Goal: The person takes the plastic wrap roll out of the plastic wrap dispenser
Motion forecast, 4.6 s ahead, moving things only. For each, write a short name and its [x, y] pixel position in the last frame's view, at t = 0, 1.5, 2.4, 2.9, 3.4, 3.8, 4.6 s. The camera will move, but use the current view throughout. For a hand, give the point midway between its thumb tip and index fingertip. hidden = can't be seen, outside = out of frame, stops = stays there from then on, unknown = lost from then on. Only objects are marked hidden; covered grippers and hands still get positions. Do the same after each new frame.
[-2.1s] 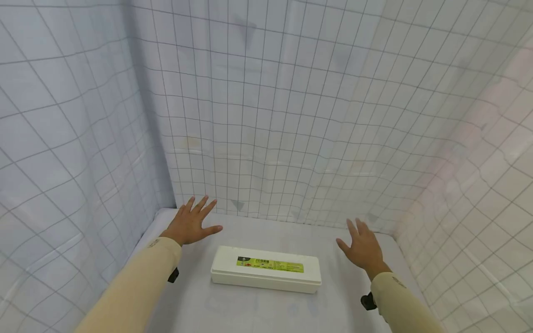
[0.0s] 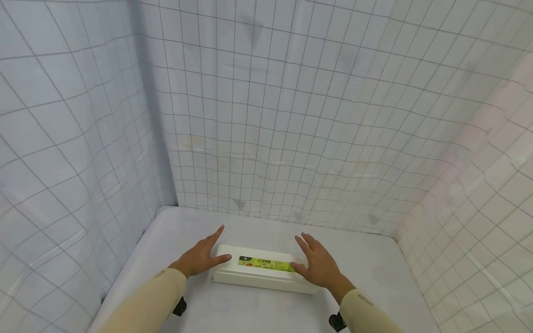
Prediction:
left hand: [219, 241] [221, 266] stops
right hand: [284, 250] [266, 268] stops

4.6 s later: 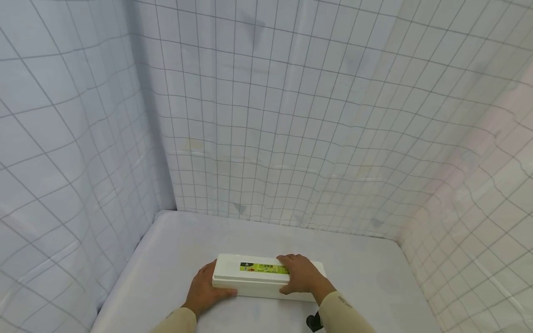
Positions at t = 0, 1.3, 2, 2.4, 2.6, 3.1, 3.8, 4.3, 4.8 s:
white dispenser lid with green label: [271, 269] [273, 267] [286, 260] [293, 258] [296, 257] [307, 256] [327, 255] [344, 259] [366, 275]
right hand: [270, 273] [272, 270] [283, 264] [289, 261] [292, 261] [302, 260] [320, 259] [336, 264] [357, 280]

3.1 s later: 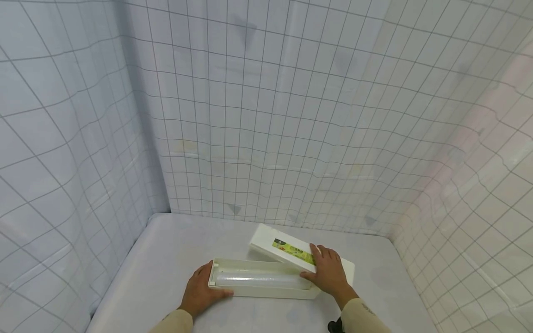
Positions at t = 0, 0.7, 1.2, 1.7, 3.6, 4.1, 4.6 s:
white dispenser lid with green label: [302, 254] [321, 253] [338, 256] [360, 272] [386, 295] stops
right hand: [297, 259] [314, 257] [331, 262] [351, 277] [382, 315] [376, 292] [364, 270]

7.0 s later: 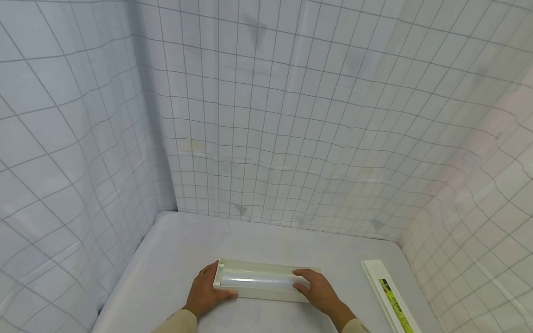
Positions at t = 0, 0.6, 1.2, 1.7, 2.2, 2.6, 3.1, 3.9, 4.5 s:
right hand: [284, 279] [283, 280] [277, 282] [275, 282] [274, 283] [274, 283] [274, 282] [277, 277] [280, 275]

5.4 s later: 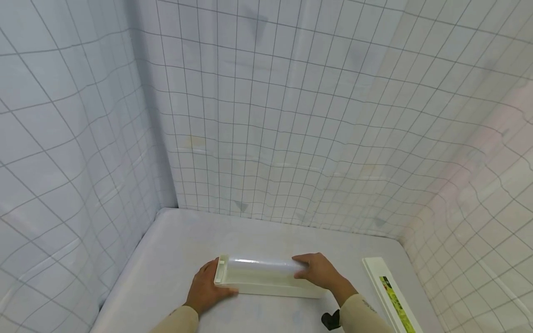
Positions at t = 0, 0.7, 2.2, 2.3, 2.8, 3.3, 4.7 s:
plastic wrap roll: [275, 265] [285, 256] [320, 249] [321, 249] [329, 258] [338, 262] [346, 267]
right hand: [285, 267] [292, 260] [324, 258] [325, 260] [333, 269] [343, 275] [349, 280]

